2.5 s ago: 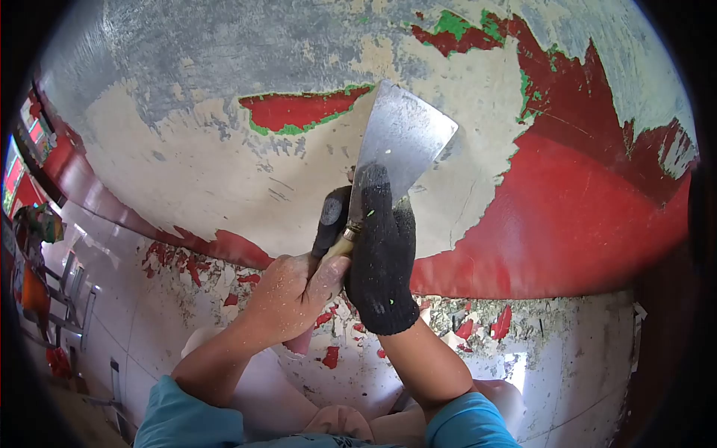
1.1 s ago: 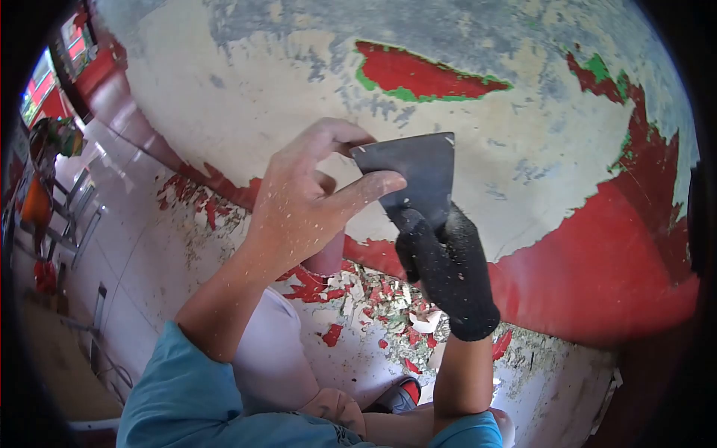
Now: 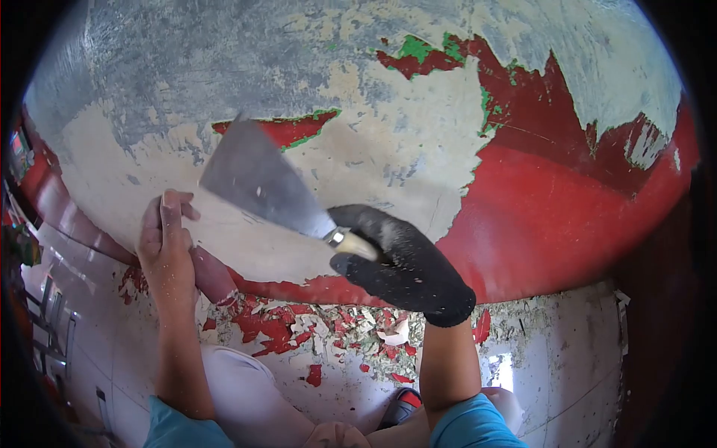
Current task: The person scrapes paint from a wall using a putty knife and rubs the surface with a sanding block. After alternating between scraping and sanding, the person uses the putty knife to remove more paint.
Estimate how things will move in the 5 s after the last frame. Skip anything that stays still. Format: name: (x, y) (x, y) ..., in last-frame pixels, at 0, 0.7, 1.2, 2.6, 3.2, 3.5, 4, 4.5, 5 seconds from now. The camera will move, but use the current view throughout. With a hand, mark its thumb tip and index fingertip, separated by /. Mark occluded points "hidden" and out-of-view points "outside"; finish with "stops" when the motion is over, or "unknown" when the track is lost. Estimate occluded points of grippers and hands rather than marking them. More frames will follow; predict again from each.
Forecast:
metal putty knife with wooden handle: (286, 202) (258, 176) (349, 130) (488, 189) (493, 176) (496, 141) (485, 165) (488, 149) (478, 171)
reddish-brown piece of sandpaper: (213, 276) (257, 253) (275, 249) (446, 257) (461, 249) (474, 224) (456, 240) (461, 225) (449, 246)
left hand: (174, 193)/(192, 204) (206, 220)/(259, 212) (263, 222)/(264, 199) (486, 179)/(476, 192) (491, 149)/(483, 170) (488, 116)/(476, 163) (474, 131)/(475, 160) (480, 107)/(483, 145) (467, 121)/(462, 150)
right hand: (334, 268)/(324, 230) (273, 273)/(284, 224) (351, 223)/(365, 174) (496, 256)/(509, 216) (481, 249)/(503, 193) (480, 227)/(508, 175) (471, 231)/(513, 184) (476, 221)/(507, 161) (462, 227)/(495, 169)

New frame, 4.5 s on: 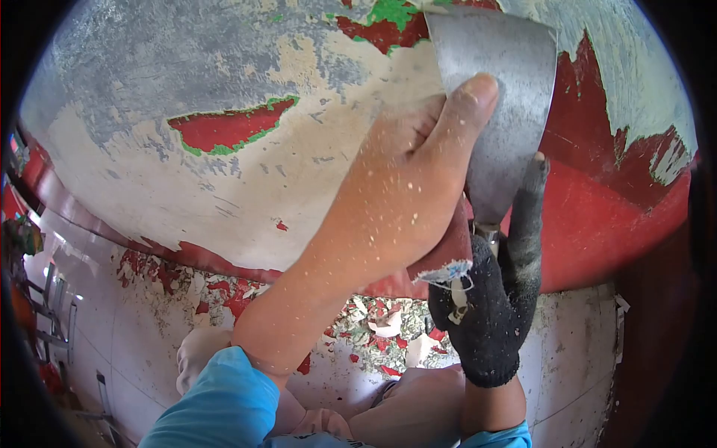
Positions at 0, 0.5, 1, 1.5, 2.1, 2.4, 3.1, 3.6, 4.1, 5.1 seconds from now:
metal putty knife with wooden handle: (495, 151) (479, 180) (485, 159) (478, 184) (481, 173) (483, 166) (464, 195) (461, 180) (466, 153) (449, 198)
reddish-brown piece of sandpaper: (448, 252) (431, 274) (437, 249) (425, 269) (439, 252) (441, 245) (419, 279) (416, 266) (429, 242) (404, 278)
left hand: (487, 95)/(488, 145) (467, 114)/(462, 148) (474, 90)/(465, 148) (471, 109)/(456, 153) (484, 119)/(454, 164) (482, 89)/(464, 139) (450, 126)/(440, 184) (445, 113)/(429, 191) (469, 94)/(443, 144) (434, 119)/(429, 173)
right hand: (469, 246)/(518, 166) (449, 254)/(502, 175) (458, 245)/(510, 174) (449, 269)/(490, 198) (448, 275)/(476, 204) (460, 254)/(501, 184) (438, 280)/(483, 208) (433, 271)/(483, 201) (438, 257)/(474, 177) (425, 278)/(466, 204)

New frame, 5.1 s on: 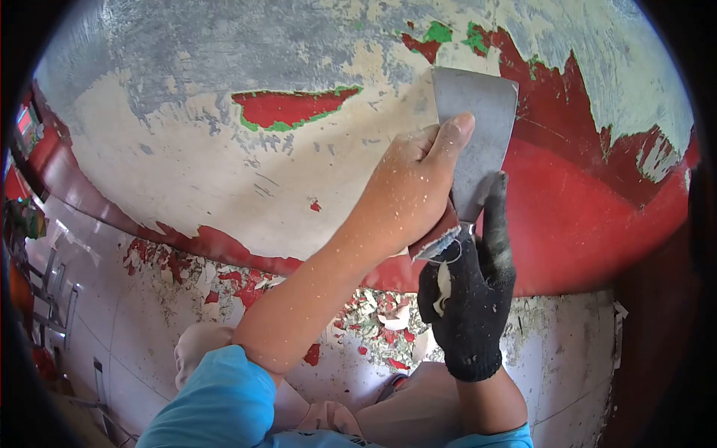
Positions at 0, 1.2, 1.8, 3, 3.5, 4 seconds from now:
metal putty knife with wooden handle: (473, 170) (471, 151) (469, 161) (460, 157) (461, 131) (460, 151)
reddish-brown piece of sandpaper: (439, 233) (440, 216) (437, 226) (430, 219) (434, 198) (433, 211)
left hand: (466, 110)/(455, 155) (460, 94)/(446, 140) (459, 106)/(445, 161) (463, 99)/(446, 144) (443, 75)/(433, 134) (460, 95)/(447, 136)
right hand: (457, 230)/(483, 180) (448, 225)/(465, 173) (454, 225)/(483, 181) (445, 223)/(471, 178) (446, 211)/(480, 158) (445, 219)/(473, 171)

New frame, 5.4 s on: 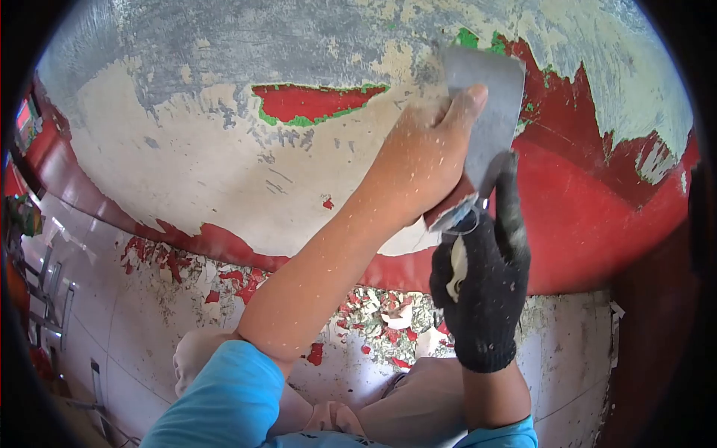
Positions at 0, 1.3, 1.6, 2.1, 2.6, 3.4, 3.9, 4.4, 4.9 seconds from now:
metal putty knife with wooden handle: (483, 151) (494, 142) (497, 156) (500, 159) (500, 157) (504, 142) (497, 136) (451, 174) (419, 222)
reddish-brown piece of sandpaper: (453, 206) (466, 200) (467, 216) (469, 217) (471, 216) (478, 197) (468, 192) (416, 241) (362, 231)
left hand: (495, 95)/(467, 131) (487, 84)/(467, 142) (503, 93)/(479, 124) (493, 97)/(476, 147) (503, 91)/(479, 131) (499, 87)/(477, 136) (491, 76)/(477, 135) (456, 138)/(440, 178) (365, 151)/(375, 167)
right hand: (456, 236)/(469, 186) (485, 219)/(507, 178) (482, 217)/(506, 179) (486, 213)/(509, 173) (486, 211)/(509, 174) (494, 208)/(508, 170) (470, 227)/(477, 172) (446, 241)/(466, 198) (436, 281)/(444, 229)

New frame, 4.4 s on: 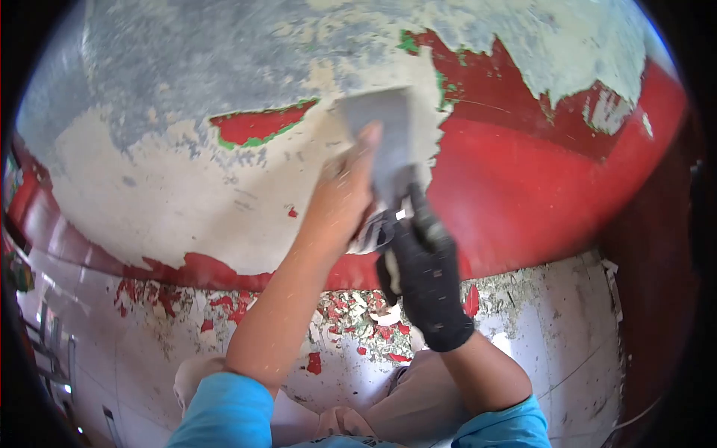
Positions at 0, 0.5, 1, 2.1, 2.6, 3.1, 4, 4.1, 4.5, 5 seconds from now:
metal putty knife with wooden handle: (387, 162) (368, 211) (409, 183) (450, 126) (441, 117) (442, 137) (444, 121) stops
reddish-brown piece of sandpaper: (367, 227) (320, 227) (337, 266) hidden hidden hidden hidden hidden hidden hidden
left hand: (382, 129)/(382, 169) (310, 158)/(322, 171) (364, 186)/(365, 206) (404, 170)/(403, 127) (396, 127)/(449, 88) (397, 142)/(454, 98) (392, 125)/(451, 79) (394, 131)/(451, 81) (396, 136)/(454, 80) (398, 127)/(452, 73)
right hand: (391, 221)/(408, 181) (392, 260)/(394, 213) (421, 230)/(417, 198) (452, 185)/(470, 143) (438, 174)/(456, 138) (439, 191)/(454, 157) (443, 170)/(459, 140) (451, 174)/(463, 144) (446, 173)/(456, 142) (444, 178)/(458, 147)

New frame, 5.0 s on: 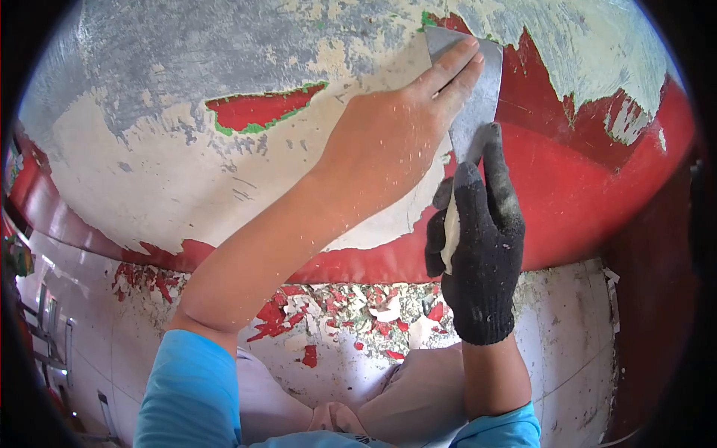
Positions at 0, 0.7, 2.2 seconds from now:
metal putty knife with wooden handle: (467, 118) (447, 114) (310, 88)
left hand: (413, 119)/(477, 65) (390, 113)/(462, 58) (95, 117)/(100, 89)
right hand: (462, 180)/(477, 146) (441, 173)/(453, 143) (289, 97)/(342, 88)

